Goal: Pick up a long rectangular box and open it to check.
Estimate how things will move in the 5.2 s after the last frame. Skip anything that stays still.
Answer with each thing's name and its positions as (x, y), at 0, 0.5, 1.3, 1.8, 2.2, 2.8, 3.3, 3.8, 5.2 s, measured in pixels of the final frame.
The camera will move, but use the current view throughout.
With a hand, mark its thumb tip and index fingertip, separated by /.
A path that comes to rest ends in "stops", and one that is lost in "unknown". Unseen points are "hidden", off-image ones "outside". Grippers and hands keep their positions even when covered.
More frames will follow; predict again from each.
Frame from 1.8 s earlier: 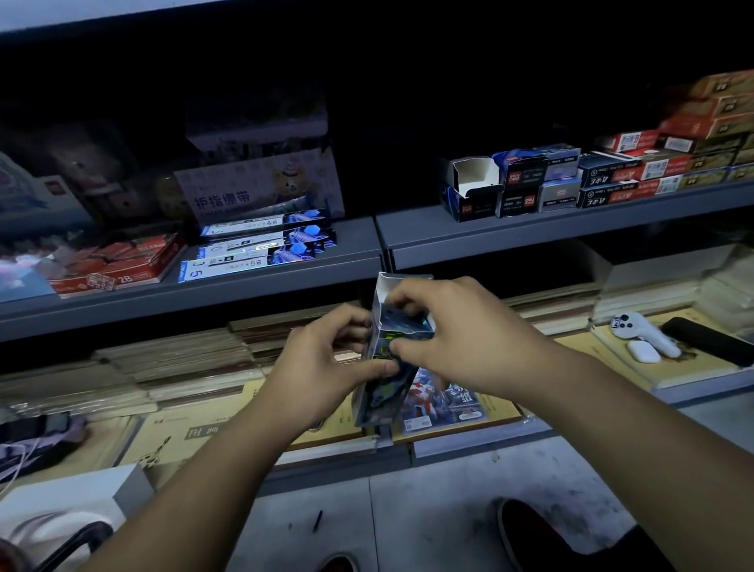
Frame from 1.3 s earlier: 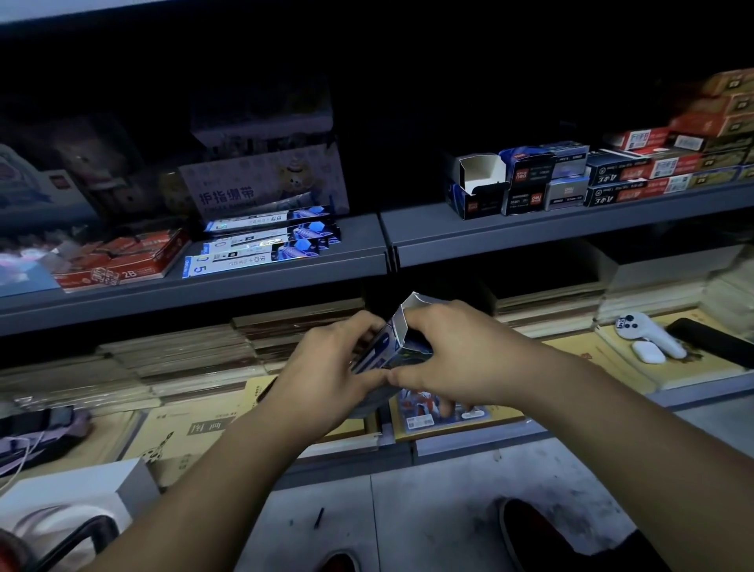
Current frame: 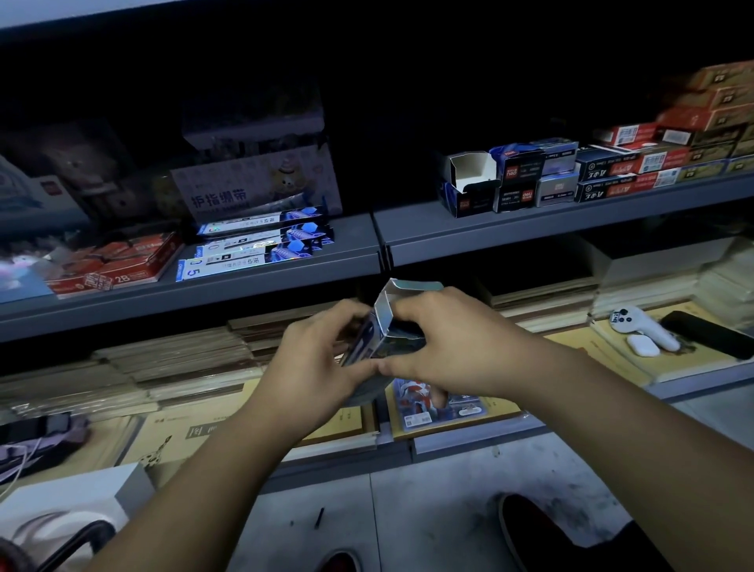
long holographic box: (382, 339) (383, 340) (372, 349) (371, 344) (366, 347) (377, 342) (371, 326) (365, 329) (371, 318)
left hand: (385, 363)/(382, 318) (385, 364)/(384, 321) (380, 366)/(376, 319) (377, 361)/(370, 316) (378, 361)/(371, 316) (385, 364)/(378, 322) (382, 346)/(375, 299) (382, 345)/(375, 293) (371, 341)/(371, 293)
right hand: (378, 361)/(370, 334) (383, 363)/(374, 343) (400, 311)/(395, 320) (414, 277)/(407, 289) (399, 315)/(379, 307) (391, 360)/(365, 339) (383, 332)/(381, 317) (375, 328)/(366, 287) (369, 335)/(375, 311)

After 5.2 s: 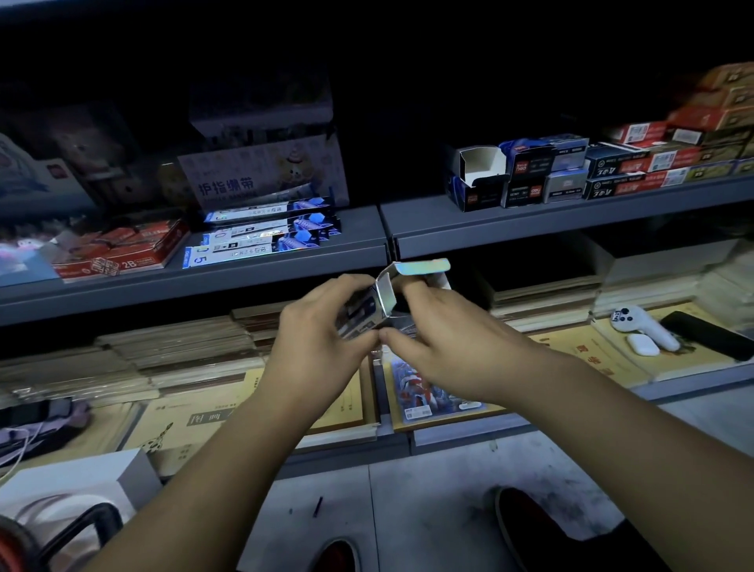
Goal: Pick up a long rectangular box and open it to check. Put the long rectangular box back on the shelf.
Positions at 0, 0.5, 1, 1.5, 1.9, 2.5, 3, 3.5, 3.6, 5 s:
long holographic box: (379, 309) (388, 349) (394, 360) (394, 368) (392, 373) (398, 292) (397, 259) (516, 134) (556, 102) (570, 123)
left hand: (378, 332)/(380, 284) (389, 342)/(363, 273) (389, 332)/(373, 280) (392, 333)/(366, 259) (383, 327)/(376, 275) (375, 349)/(376, 321) (328, 279)/(326, 273) (493, 126)/(438, 107) (551, 103)/(503, 96) (365, 265)/(335, 195)
right hand: (378, 326)/(383, 302) (403, 289)/(403, 271) (402, 292)/(404, 282) (415, 274)/(411, 272) (403, 297)/(394, 275) (444, 244)/(453, 227) (469, 241)/(466, 217) (576, 154)/(574, 153) (607, 120)/(607, 123) (411, 196)/(414, 139)

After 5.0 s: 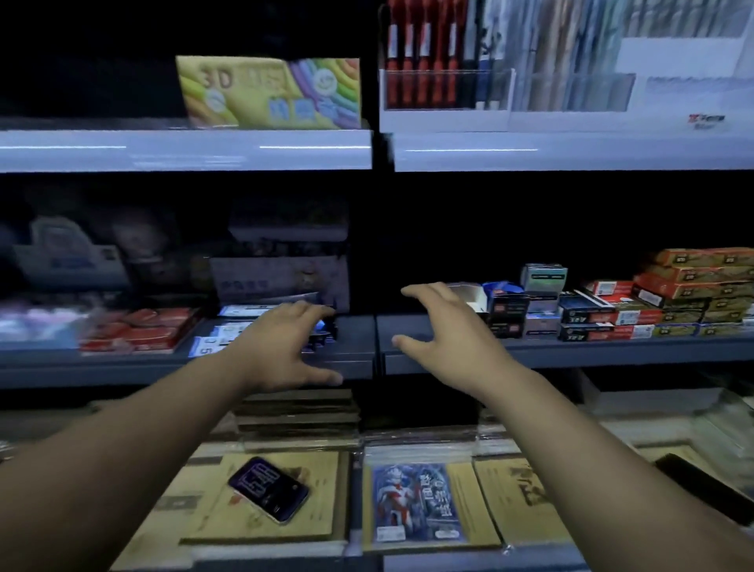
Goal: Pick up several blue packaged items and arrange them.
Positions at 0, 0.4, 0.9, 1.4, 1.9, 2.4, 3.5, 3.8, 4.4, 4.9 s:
bunch of blue pen refill packets: (253, 328) (277, 328) (278, 332) (287, 336) (292, 340) (301, 331) (354, 370) (377, 395) (363, 373) (304, 362)
blue pen refill packet: hidden hidden hidden hidden hidden hidden (287, 424) (279, 467) stops
left hand: (347, 385)/(333, 312) (289, 343)/(269, 298) (293, 342)/(278, 318) (297, 353)/(280, 319) (303, 369)/(277, 328) (302, 363)/(293, 330) (357, 395)/(338, 381) (387, 423)/(366, 368) (411, 400)/(405, 381) (341, 349)/(350, 349)
right hand: (394, 331)/(404, 282) (333, 326)/(338, 296) (333, 341)/(337, 314) (329, 347)/(341, 305) (326, 358)/(340, 299) (340, 353)/(354, 291) (384, 415)/(382, 361) (395, 430)/(398, 388) (359, 400)/(345, 395) (332, 398)/(336, 380)

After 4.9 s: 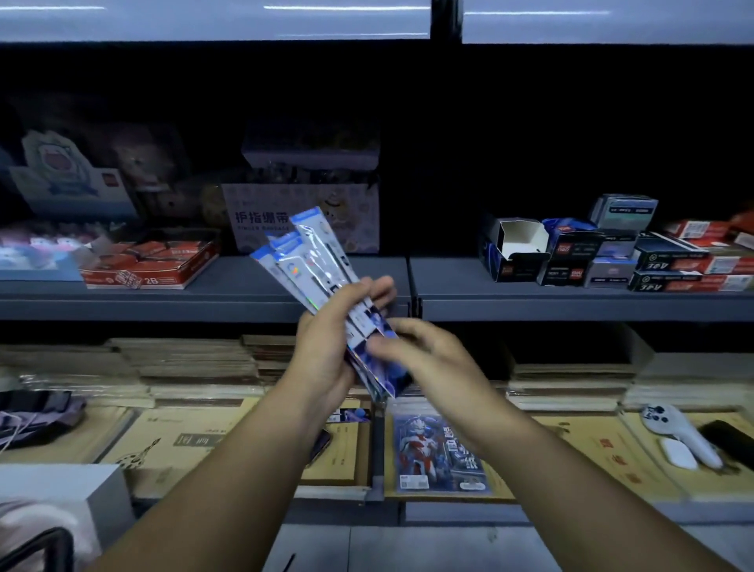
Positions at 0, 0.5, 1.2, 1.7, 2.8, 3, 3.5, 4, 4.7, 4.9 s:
bunch of blue pen refill packets: (333, 301) (374, 297) (357, 332) (396, 363) (378, 368) (401, 326) (350, 309) (333, 314) (330, 316) (345, 311)
left hand: (376, 288)/(385, 289) (438, 306)/(422, 290) (393, 331)/(393, 326) (416, 402)/(409, 370) (373, 390)/(373, 351) (382, 351)/(399, 293) (414, 325)/(413, 322) (373, 329)/(380, 317) (379, 309)/(361, 299) (391, 311)/(379, 305)
right hand: (367, 342)/(370, 323) (427, 329)/(394, 315) (378, 313)/(392, 297) (437, 291)/(414, 290) (399, 395)/(407, 379) (401, 373)/(409, 378) (364, 385)/(354, 346) (335, 406)/(337, 363) (399, 345)/(346, 359) (408, 338)/(354, 341)

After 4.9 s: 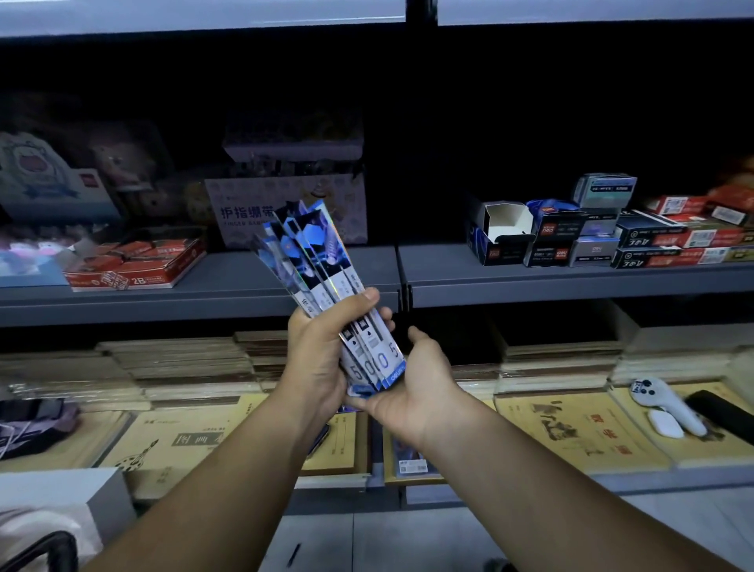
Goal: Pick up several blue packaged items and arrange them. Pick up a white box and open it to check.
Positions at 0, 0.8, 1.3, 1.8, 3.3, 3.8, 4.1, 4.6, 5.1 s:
bunch of blue pen refill packets: (336, 301) (258, 291) (271, 288) (301, 308) (346, 341) (328, 341) (334, 354) (348, 354) (362, 357)
white and blue 0.5 refill box: (504, 224) (504, 224) (504, 224) (504, 224) (421, 365) (383, 360) (373, 376) (381, 385) (389, 399)
left hand: (381, 298)/(369, 293) (288, 262)/(287, 271) (303, 274)/(295, 268) (350, 299)/(328, 299) (397, 370)/(373, 353) (377, 360)/(362, 337) (372, 374)/(360, 349) (384, 379)/(369, 349) (393, 396)/(377, 363)
right hand: (399, 325)/(347, 330) (327, 362)/(325, 360) (331, 366)/(316, 368) (430, 300)/(424, 284) (465, 307)/(451, 312) (434, 299)/(409, 292) (374, 314)/(381, 324) (399, 324)/(400, 338) (416, 316)/(416, 328)

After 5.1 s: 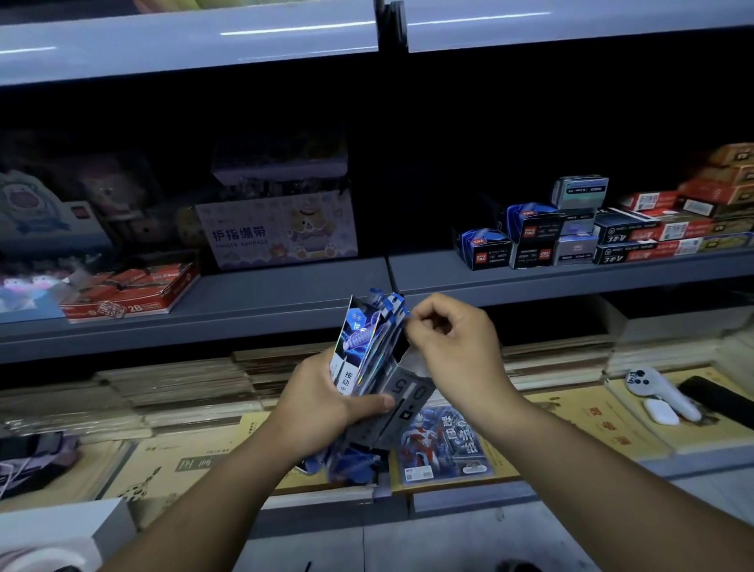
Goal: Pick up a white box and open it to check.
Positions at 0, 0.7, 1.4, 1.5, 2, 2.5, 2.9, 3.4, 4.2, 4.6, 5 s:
bunch of blue pen refill packets: (359, 368) (365, 358) (361, 369) (355, 369) (326, 366) (336, 369) (337, 370) (348, 377) (328, 376) (311, 365) (314, 366)
white and blue 0.5 refill box: (389, 407) (402, 420) (392, 414) (385, 412) (366, 392) (369, 391) (367, 396) (366, 406) (349, 404) (340, 400) (340, 402)
blue pen refill packet: (398, 324) (407, 308) (437, 288) (448, 277) (434, 317) (403, 347) hidden hidden hidden hidden hidden
blue pen refill packet: hidden hidden hidden hidden hidden hidden hidden (353, 359) (405, 306) (430, 307) (417, 326)
left hand: (392, 403)/(375, 372) (404, 393)/(393, 369) (397, 398)/(387, 366) (389, 395)/(378, 368) (360, 384)/(352, 363) (369, 386)/(357, 356) (372, 389)/(359, 360) (375, 395)/(360, 370) (359, 392)/(342, 363) (345, 390)/(328, 366) (346, 396)/(331, 366)
right hand: (409, 324)/(410, 336) (429, 276)/(429, 291) (440, 274)/(436, 285) (457, 260)/(451, 270) (452, 295)/(447, 263) (413, 308)/(431, 291) (391, 321)/(392, 337) (374, 336)/(385, 333) (470, 265)/(472, 273) (482, 286)/(497, 267) (460, 298)/(465, 289)

